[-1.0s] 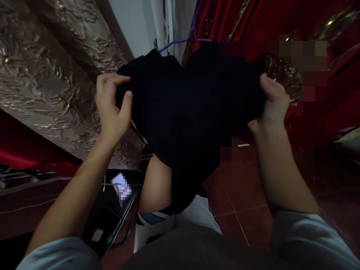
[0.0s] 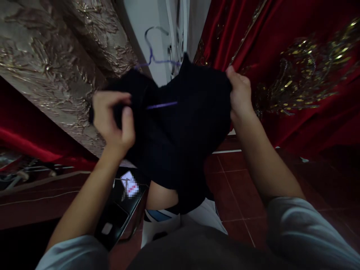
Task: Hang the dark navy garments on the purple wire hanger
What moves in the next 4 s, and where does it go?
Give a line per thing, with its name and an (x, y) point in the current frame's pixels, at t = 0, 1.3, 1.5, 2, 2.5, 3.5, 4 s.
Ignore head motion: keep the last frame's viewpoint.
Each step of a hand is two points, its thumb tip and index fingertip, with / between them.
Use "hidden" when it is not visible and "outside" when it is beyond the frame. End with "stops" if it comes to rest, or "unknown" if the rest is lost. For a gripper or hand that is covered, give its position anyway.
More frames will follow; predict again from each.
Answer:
purple wire hanger: (156, 66) (176, 89) stops
left hand: (137, 111)/(134, 97) (178, 163)/(164, 152) (178, 162)/(165, 152) (177, 161)/(166, 154) (179, 149)/(169, 151) (179, 160)/(175, 155) (182, 160)/(182, 165)

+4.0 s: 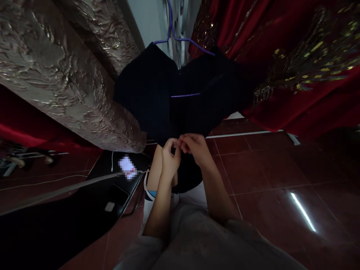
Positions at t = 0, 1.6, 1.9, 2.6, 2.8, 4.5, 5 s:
dark navy garment: (183, 109) (185, 101) (191, 110) (186, 142) (188, 139) (189, 109) (193, 103)
purple wire hanger: (173, 43) (173, 43) (173, 43) (173, 43) (173, 43) (168, 35) (150, 37)
left hand: (180, 143)/(180, 148) (125, 76)/(129, 84) (164, 101)/(159, 108) (182, 128)/(182, 128) (169, 133)/(164, 132) (140, 59)/(133, 58) (137, 68)/(135, 71)
right hand: (180, 132)/(178, 141) (166, 119)/(174, 129) (188, 128)/(185, 136) (184, 113)/(187, 112) (197, 92)/(208, 93) unknown

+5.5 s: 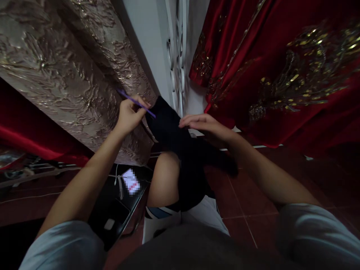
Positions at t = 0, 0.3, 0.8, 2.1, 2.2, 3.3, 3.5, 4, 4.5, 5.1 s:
dark navy garment: (186, 150) (171, 177) (178, 132) (183, 129) (183, 129) (186, 129) (188, 127) (193, 133) (199, 123) (191, 162)
purple wire hanger: (138, 103) (156, 142) (199, 78) (188, 77) stops
left hand: (149, 107)/(146, 110) (180, 133)/(167, 135) (133, 112)/(148, 118) unknown
right hand: (185, 130)/(181, 131) (181, 141)/(180, 112) (205, 118)/(226, 90) (183, 141)/(188, 133) (182, 151)/(183, 147) (194, 122)/(195, 133) (205, 79)/(200, 102) (192, 99)/(193, 112) (178, 122)/(182, 131) (187, 146)/(192, 135)

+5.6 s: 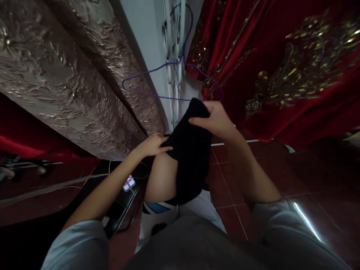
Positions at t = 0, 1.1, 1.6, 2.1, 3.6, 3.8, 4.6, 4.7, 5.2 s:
dark navy garment: (191, 149) (194, 126) (197, 121) (193, 122) (178, 131) (179, 129) (184, 122) stops
purple wire hanger: (177, 73) (187, 59) (181, 56) (183, 63) (147, 66) (153, 66) (174, 67) stops
left hand: (170, 146)/(166, 146) (151, 89)/(154, 81) (148, 78)/(141, 81) (144, 87)/(144, 92) (131, 94)/(112, 62) (160, 128)/(173, 107) (174, 153)/(162, 153) (174, 154)/(164, 158) (179, 154)/(172, 155)
right hand: (188, 120)/(193, 118) (250, 94)/(250, 80) unknown

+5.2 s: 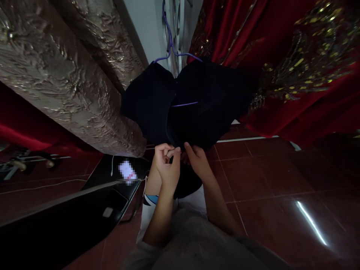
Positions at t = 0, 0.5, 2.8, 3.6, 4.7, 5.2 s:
dark navy garment: (184, 119) (183, 117) (192, 141) (181, 139) (192, 123) (193, 125)
purple wire hanger: (173, 59) (173, 59) (173, 59) (179, 64) (167, 48) (171, 52)
left hand: (179, 149)/(171, 149) (180, 151)/(180, 146) unknown
right hand: (184, 143)/(183, 158) (181, 146)/(180, 155) (193, 118)/(198, 112) (205, 91)/(212, 101) unknown

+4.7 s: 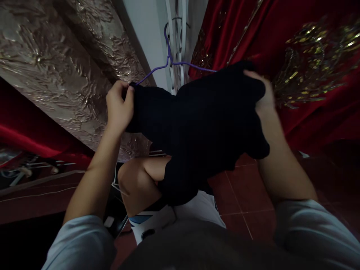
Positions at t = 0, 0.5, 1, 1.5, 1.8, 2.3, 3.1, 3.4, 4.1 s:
dark navy garment: (194, 131) (195, 133) (190, 128) (177, 152) (162, 173) (179, 124) (180, 132) (182, 129) (185, 128)
purple wire hanger: (170, 65) (176, 67) (177, 67) (130, 88) (147, 125) (203, 58) (186, 75) stops
left hand: (134, 83)/(133, 89) (152, 81)/(152, 83) (143, 86)/(142, 101) (145, 91)/(141, 96) (174, 116)/(173, 119) unknown

